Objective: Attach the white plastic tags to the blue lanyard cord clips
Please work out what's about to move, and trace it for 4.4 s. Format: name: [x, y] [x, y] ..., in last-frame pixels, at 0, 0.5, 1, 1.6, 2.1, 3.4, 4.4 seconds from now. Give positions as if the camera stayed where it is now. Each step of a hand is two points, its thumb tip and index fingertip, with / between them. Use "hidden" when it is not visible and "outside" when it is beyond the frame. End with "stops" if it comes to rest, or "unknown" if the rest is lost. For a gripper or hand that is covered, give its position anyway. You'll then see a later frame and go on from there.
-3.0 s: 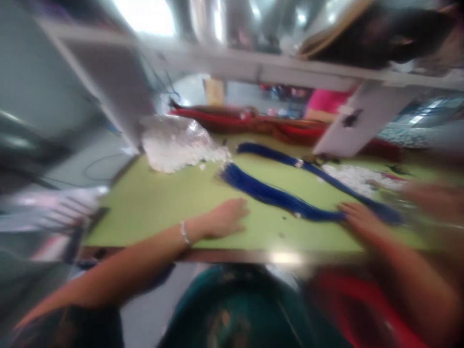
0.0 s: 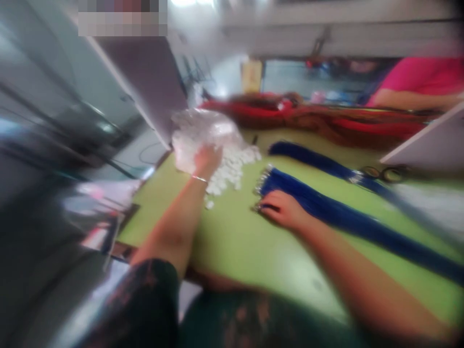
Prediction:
small white plastic tag: hidden hidden [260, 189] [268, 193] [263, 185] [279, 201] [276, 205]
left hand: [220, 147]/[216, 146] [247, 183]/[244, 182] [256, 187]/[253, 186] [268, 193]/[268, 191] [256, 183]/[255, 185] [271, 202]/[269, 201] [269, 208]/[268, 207]
right hand: [263, 210]/[258, 207] [268, 201]/[261, 199] [271, 201]/[265, 202] [280, 197]/[279, 198] [276, 201]/[276, 204] [277, 205]/[278, 208] [276, 211]/[276, 216]

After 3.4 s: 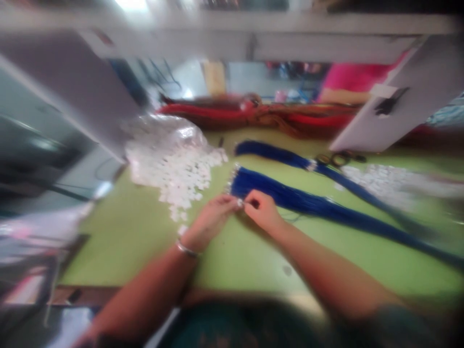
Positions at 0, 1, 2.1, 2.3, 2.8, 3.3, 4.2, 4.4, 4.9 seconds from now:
small white plastic tag: [239, 202] [241, 205] [238, 238] stops
small white plastic tag: hidden hidden hidden [232, 222] [230, 219] [232, 222] [229, 223] [231, 223] [234, 250]
right hand: [245, 204]/[247, 207] [247, 210]/[247, 215] [241, 209]/[239, 213] [244, 211]/[245, 215] [240, 213]/[242, 218] [242, 219]/[245, 224] [244, 217]/[245, 224] [248, 218]/[248, 224] [234, 207]/[235, 208]

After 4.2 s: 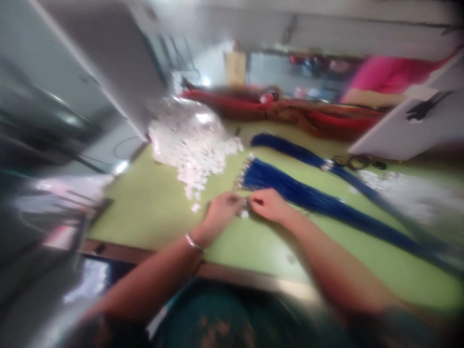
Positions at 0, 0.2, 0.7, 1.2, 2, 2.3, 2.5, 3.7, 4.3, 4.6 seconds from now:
small white plastic tag: [244, 202] [246, 203] [249, 224] [250, 216] stops
small white plastic tag: [196, 208] [196, 208] [196, 208] [197, 207] [247, 192] [246, 190] [247, 191] [249, 191] [247, 211] [246, 222]
left hand: [243, 202]/[242, 203] [244, 204]/[243, 206] [247, 220]/[247, 223] [201, 208]/[202, 205] [246, 189]/[246, 190] [246, 189]/[247, 190] [246, 187]/[245, 191] [245, 189]/[244, 193] [257, 227]/[260, 223] [236, 215]/[241, 211]
right hand: [253, 204]/[253, 211] [257, 206]/[257, 212] [244, 194]/[245, 196] [250, 190]/[248, 190] [254, 188]/[255, 191] [252, 191]/[253, 193] [251, 194]/[251, 195] [253, 196]/[250, 197] [248, 196]/[246, 197] [246, 199]/[244, 202]

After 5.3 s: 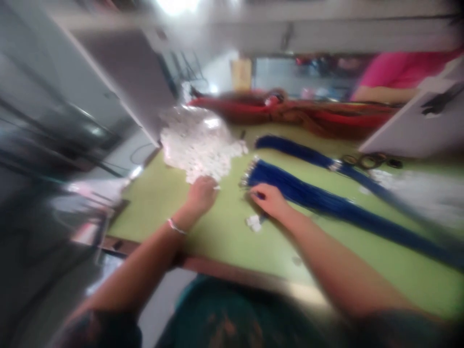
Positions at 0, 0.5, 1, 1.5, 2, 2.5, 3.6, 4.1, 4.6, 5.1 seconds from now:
small white plastic tag: [216, 188] [247, 191] [250, 194] [250, 196] [249, 201] [246, 211] hidden hidden hidden hidden
small white plastic tag: hidden hidden hidden hidden hidden [210, 192] [246, 199] [247, 198] [252, 219] [244, 208]
left hand: [218, 188]/[219, 187] [249, 189]/[248, 189] [249, 191]/[248, 193] [250, 192]/[247, 194] [254, 204]/[254, 205] [211, 196]/[211, 196] [246, 199]/[244, 197] [245, 199]/[244, 197] [249, 214]/[253, 215] [212, 188]/[216, 191]
right hand: [252, 195]/[249, 196] [257, 195]/[255, 196] [256, 198]/[255, 199] [254, 199]/[254, 200] [255, 195]/[253, 193] [252, 198]/[249, 199] [252, 202]/[253, 205] [254, 203]/[253, 205] [256, 193]/[252, 194] [253, 196]/[248, 193]

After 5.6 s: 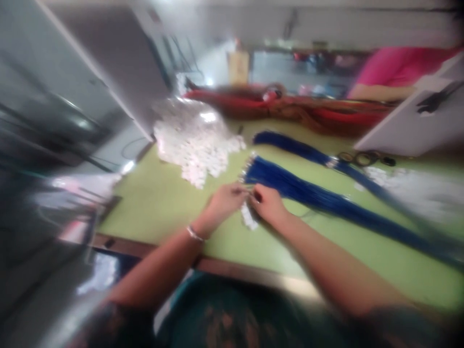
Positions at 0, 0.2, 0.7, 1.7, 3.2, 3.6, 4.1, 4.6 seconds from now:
small white plastic tag: [245, 191] [245, 192] [245, 192] [249, 196] [244, 207] hidden hidden hidden
small white plastic tag: hidden hidden hidden hidden [225, 178] [245, 189] [246, 192] [248, 193]
left hand: [246, 194]/[249, 194] [244, 194]/[247, 196] [245, 188]/[245, 194] [251, 191]/[247, 198] [229, 181]/[229, 178] [246, 190]/[248, 190] [245, 191]/[245, 189] [246, 194]/[245, 192]

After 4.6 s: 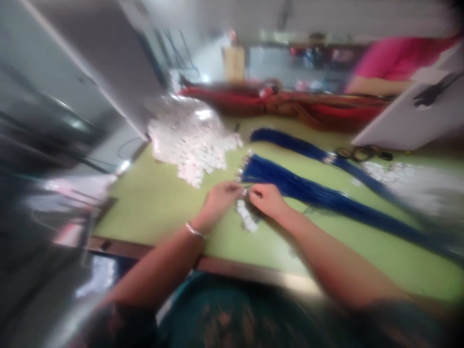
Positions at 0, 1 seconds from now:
small white plastic tag: [245, 191] [245, 214]
left hand: [243, 192]/[242, 190] [212, 173]/[212, 170]
right hand: [251, 194]/[251, 200] [244, 191]/[242, 193]

